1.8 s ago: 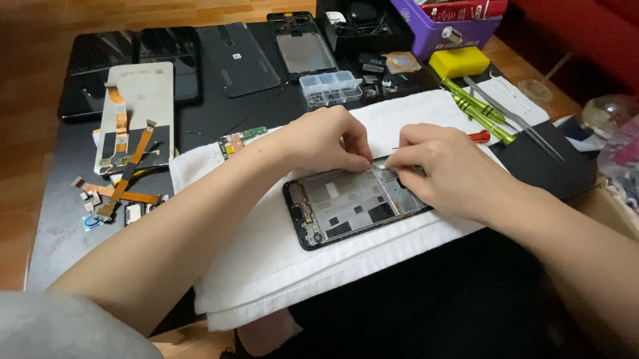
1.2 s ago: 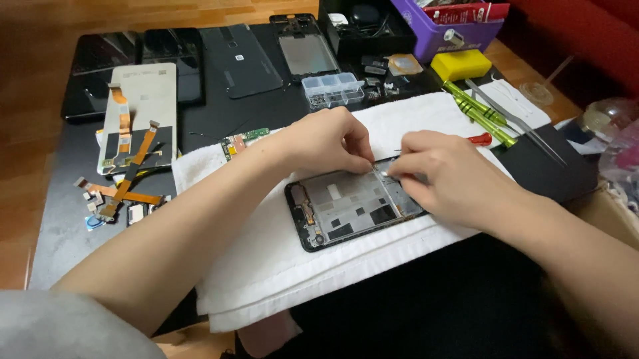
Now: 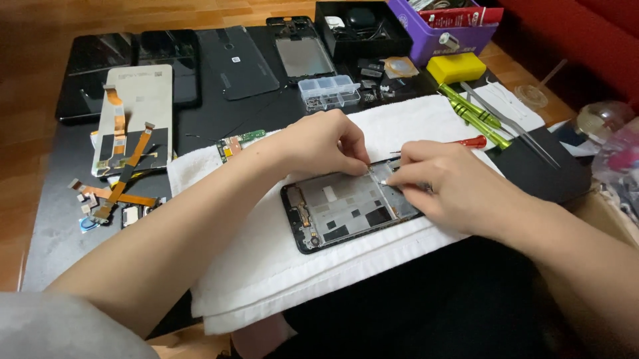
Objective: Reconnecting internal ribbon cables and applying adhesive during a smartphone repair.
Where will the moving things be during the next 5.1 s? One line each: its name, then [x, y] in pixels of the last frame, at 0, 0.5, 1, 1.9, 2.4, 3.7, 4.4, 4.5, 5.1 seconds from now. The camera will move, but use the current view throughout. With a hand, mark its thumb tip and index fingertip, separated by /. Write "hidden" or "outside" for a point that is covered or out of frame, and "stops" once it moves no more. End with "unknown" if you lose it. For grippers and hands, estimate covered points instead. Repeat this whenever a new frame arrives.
small white cleaning wad: [384, 182] [383, 180] [392, 180] [379, 170] [385, 179] [384, 182] [377, 169] stops
right hand: [400, 180]/[398, 191] [401, 176]/[400, 187] [408, 183]/[394, 181] [400, 178]/[385, 176] [403, 181]/[386, 179] [398, 175]/[402, 186] [396, 170]/[384, 175] stops

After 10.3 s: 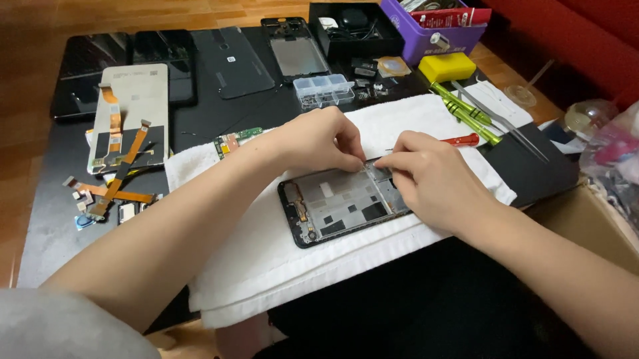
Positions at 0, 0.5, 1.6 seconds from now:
small white cleaning wad: [374, 165] [383, 176] [385, 178]
right hand: [396, 168]/[380, 171] [401, 178]/[388, 181] [404, 184]/[387, 177]

